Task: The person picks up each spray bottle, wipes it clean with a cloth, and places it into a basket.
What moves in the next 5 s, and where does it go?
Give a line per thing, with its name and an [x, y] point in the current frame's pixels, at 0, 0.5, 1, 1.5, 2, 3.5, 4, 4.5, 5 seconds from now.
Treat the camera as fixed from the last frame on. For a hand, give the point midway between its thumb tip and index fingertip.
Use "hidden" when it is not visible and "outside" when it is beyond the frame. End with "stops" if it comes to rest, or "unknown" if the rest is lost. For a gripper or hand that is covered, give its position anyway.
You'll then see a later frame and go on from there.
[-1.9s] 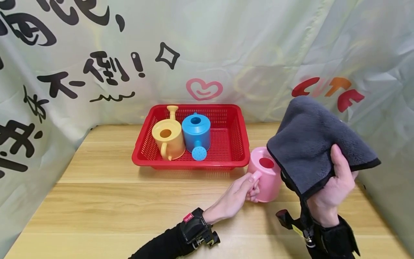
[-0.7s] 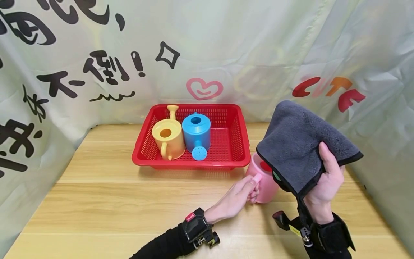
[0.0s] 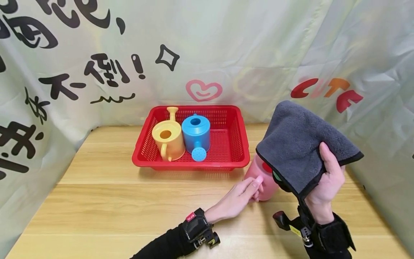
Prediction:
pink watering can: [263, 178] [262, 179] [263, 179] [263, 179] [262, 179] [261, 181] [287, 147] stops
gray and green cloth: [301, 146] [299, 147] [299, 147] [299, 147] [299, 147] [300, 147] [297, 147] [284, 152] [260, 164]
left hand: [265, 188] [264, 189] [263, 189] [262, 189] [261, 190] [257, 191] [237, 176] [230, 160] [231, 162]
right hand: [329, 136] [326, 136] [325, 136] [325, 136] [327, 137] [326, 137] [324, 137] [308, 143] [277, 152]

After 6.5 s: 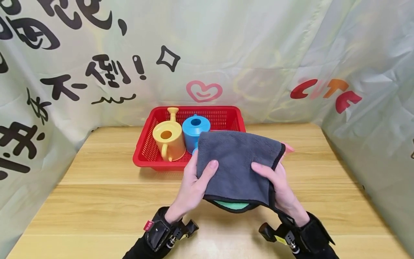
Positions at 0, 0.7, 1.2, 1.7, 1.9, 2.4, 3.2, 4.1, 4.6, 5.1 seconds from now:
gray and green cloth: [238, 168] [237, 168] [237, 167] [236, 168] [236, 170] [289, 135] [299, 133] [299, 134] [304, 132] [313, 130]
left hand: [220, 154] [217, 155] [218, 155] [219, 154] [220, 157] [216, 154] [205, 151] [200, 156] [202, 151] [204, 150]

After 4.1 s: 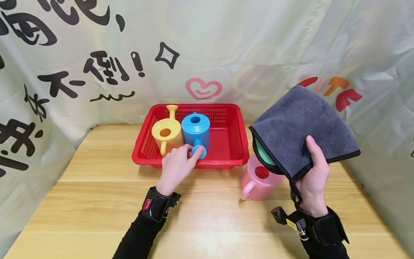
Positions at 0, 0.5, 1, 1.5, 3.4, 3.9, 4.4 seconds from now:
pink watering can: [261, 178] [261, 178] [261, 178] [261, 178] [227, 129] [226, 136] hidden
gray and green cloth: [299, 132] [304, 130] [313, 129] [321, 128] hidden hidden hidden
left hand: [200, 154] [201, 150] [203, 148] [229, 163] [225, 148] [224, 150] unknown
right hand: [312, 133] [318, 132] [326, 129] [334, 129] unknown

